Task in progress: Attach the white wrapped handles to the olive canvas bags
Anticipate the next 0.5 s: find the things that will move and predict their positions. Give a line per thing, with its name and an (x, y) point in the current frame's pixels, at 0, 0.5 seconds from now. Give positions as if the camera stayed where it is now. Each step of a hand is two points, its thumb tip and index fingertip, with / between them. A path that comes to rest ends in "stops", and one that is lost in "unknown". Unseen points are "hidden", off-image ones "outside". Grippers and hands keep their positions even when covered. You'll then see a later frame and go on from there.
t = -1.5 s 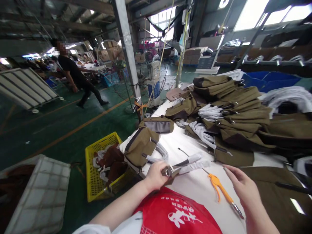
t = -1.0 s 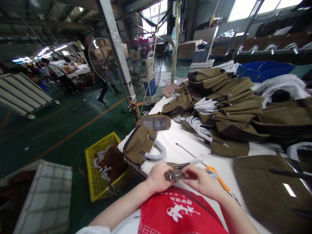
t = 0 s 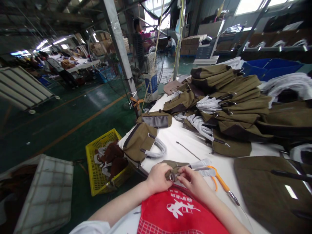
right hand: (180, 177)/(180, 177) (188, 171)/(187, 175)

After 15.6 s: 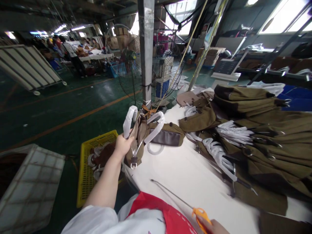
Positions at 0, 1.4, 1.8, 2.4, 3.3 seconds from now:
olive canvas bag with white handles: (137, 142) hidden hidden (146, 157) (146, 157)
olive canvas bag with white handles: (197, 120) hidden (212, 111) (236, 156) outside

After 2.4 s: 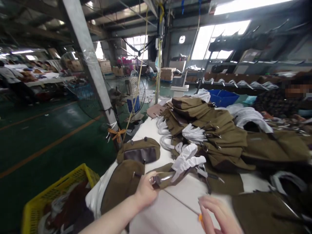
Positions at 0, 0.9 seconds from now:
olive canvas bag with white handles: (171, 175) outside
left hand: (163, 185)/(166, 175) outside/(178, 225)

